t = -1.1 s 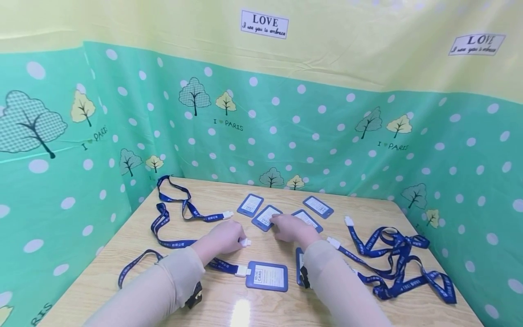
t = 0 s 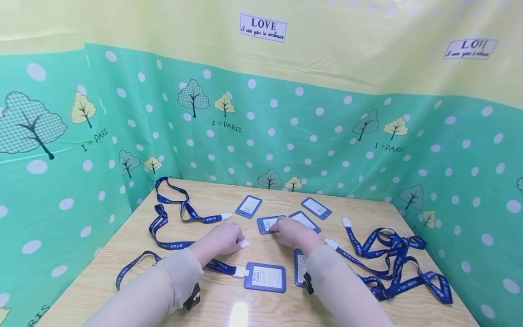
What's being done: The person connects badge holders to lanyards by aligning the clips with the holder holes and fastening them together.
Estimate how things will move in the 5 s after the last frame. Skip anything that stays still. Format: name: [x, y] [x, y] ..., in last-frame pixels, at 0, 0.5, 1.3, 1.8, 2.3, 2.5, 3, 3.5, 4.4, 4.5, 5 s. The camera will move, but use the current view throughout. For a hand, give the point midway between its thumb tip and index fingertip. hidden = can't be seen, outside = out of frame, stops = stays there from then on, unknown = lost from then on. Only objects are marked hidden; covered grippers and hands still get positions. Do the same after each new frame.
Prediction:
blue badge holder with white card: [271, 224] [275, 229] [275, 228] [276, 228] [274, 231] [274, 233] [274, 237] [273, 241] [271, 247] stops
right hand: [269, 237] [270, 241] [274, 231] [274, 233] [274, 234] [274, 236] [273, 241] [273, 245] [272, 251] stops

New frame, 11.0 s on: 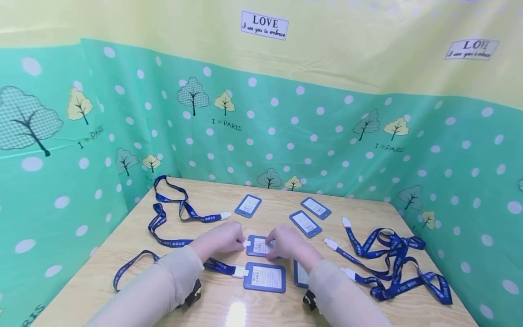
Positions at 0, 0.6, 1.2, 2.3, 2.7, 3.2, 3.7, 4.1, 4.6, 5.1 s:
left hand: [237, 253] [240, 253] [242, 236] [235, 188] [233, 184] [230, 186] [231, 197] [228, 206] [226, 213] [222, 220]
right hand: [262, 254] [263, 256] [266, 240] [276, 183] [275, 179] [270, 187] [266, 195] [263, 201] [257, 205] [253, 207]

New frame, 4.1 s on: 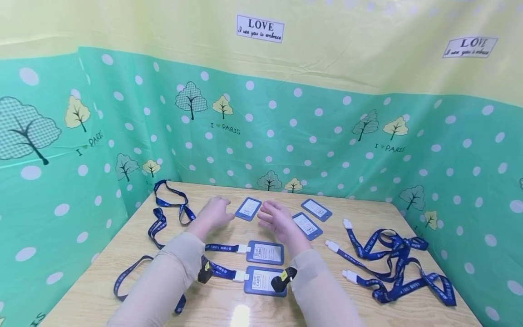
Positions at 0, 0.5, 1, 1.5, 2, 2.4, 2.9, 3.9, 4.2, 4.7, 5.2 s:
left hand: [228, 209] [225, 216] [221, 223] [219, 224] [225, 226] [230, 228] [236, 232] [239, 235] stops
right hand: [262, 203] [256, 208] [253, 210] [251, 210] [256, 210] [261, 210] [264, 214] [267, 219] [266, 213] [265, 206] [254, 211]

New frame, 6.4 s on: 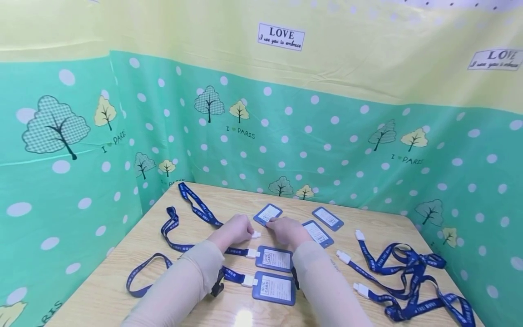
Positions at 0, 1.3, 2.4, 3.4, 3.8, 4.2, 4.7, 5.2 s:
blue badge holder with white card: [268, 215] [277, 222] [279, 227] [279, 232] stops
right hand: [268, 230] [278, 230] [282, 231] [282, 237] [281, 241] stops

